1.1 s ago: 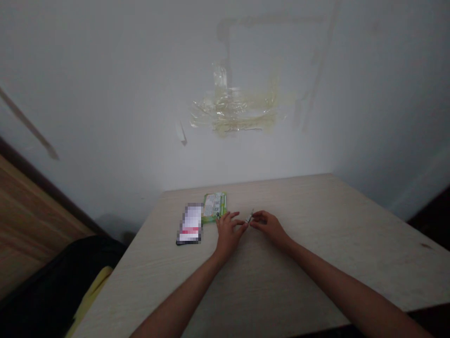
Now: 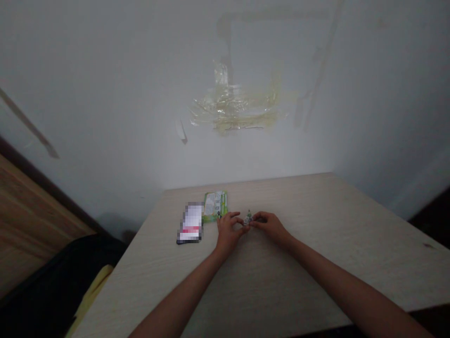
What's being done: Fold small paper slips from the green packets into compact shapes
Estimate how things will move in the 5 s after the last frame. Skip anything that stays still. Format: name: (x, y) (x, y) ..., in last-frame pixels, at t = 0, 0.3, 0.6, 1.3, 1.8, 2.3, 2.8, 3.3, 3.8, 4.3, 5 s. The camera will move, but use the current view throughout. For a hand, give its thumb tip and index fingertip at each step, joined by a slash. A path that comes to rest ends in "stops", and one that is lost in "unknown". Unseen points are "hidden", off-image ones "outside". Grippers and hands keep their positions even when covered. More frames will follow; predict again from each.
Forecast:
small folded paper shape: (248, 220) (248, 219) (249, 220) (248, 224) (248, 225) (248, 224) (246, 219) (250, 222) (252, 217) (272, 203) (274, 203)
right hand: (250, 223)/(252, 222) (251, 222)/(250, 223) (251, 223)/(250, 225) (250, 227)/(248, 230) (251, 227)/(250, 229) (251, 227)/(250, 228) (254, 218)/(251, 213) (255, 220)/(252, 215) (263, 217)/(260, 215) (281, 207)/(280, 207) (283, 207)/(283, 204)

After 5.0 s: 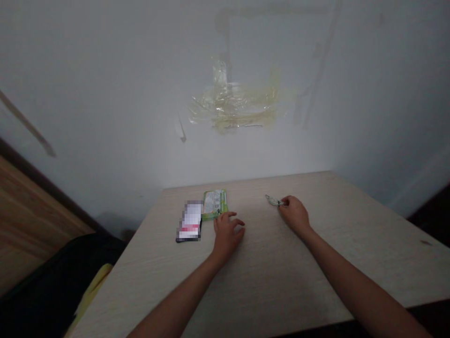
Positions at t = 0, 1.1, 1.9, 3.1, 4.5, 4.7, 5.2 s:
green and white paper slip: hidden hidden (219, 203) (218, 202) (247, 217) stops
left hand: (242, 229)/(244, 226) (237, 223)/(239, 220) (231, 218)/(229, 212) (228, 215)/(230, 212) (248, 235)/(248, 227) stops
right hand: (283, 205)/(283, 202) (254, 224)/(248, 216) unknown

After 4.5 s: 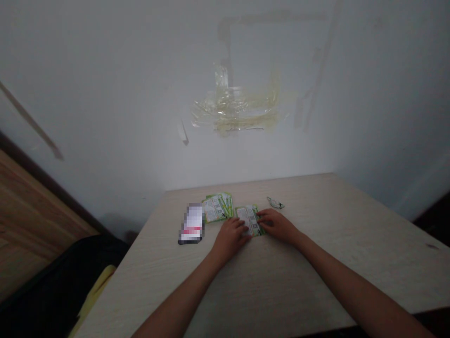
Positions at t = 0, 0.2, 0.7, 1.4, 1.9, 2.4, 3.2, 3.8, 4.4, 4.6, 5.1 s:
right hand: (262, 225)/(257, 223) (262, 226)/(256, 223) (261, 238)/(256, 224) (260, 224)/(258, 225) (260, 218)/(259, 211) (260, 223)/(255, 222) (262, 220)/(257, 216) (259, 222)/(255, 220) (261, 220)/(257, 216) (261, 220)/(256, 216) (257, 222)/(251, 218)

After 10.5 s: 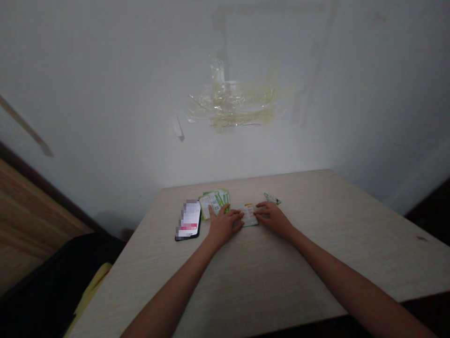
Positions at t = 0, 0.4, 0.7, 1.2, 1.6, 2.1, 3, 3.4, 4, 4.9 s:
right hand: (257, 215)/(253, 214) (258, 217)/(255, 216) (258, 215)/(255, 214) (256, 211)/(253, 209) (255, 209)/(252, 205) (255, 208)/(252, 206) (256, 214)/(255, 215) (257, 214)/(255, 216) (258, 219)/(262, 226) (259, 217)/(258, 221)

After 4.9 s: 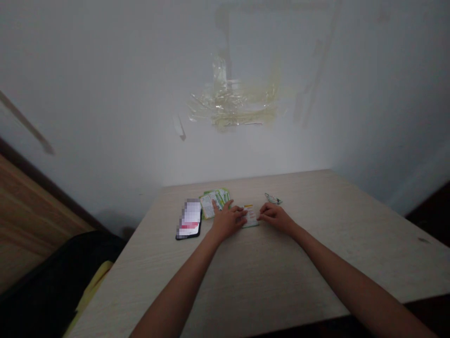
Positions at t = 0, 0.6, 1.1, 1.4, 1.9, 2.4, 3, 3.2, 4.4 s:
right hand: (259, 217)/(259, 220) (258, 219)/(260, 224) (256, 212)/(256, 215) (254, 210)/(254, 211) (254, 209)/(253, 208) (255, 213)/(254, 217) (259, 221)/(260, 227) (260, 222)/(261, 229) (258, 219)/(261, 224)

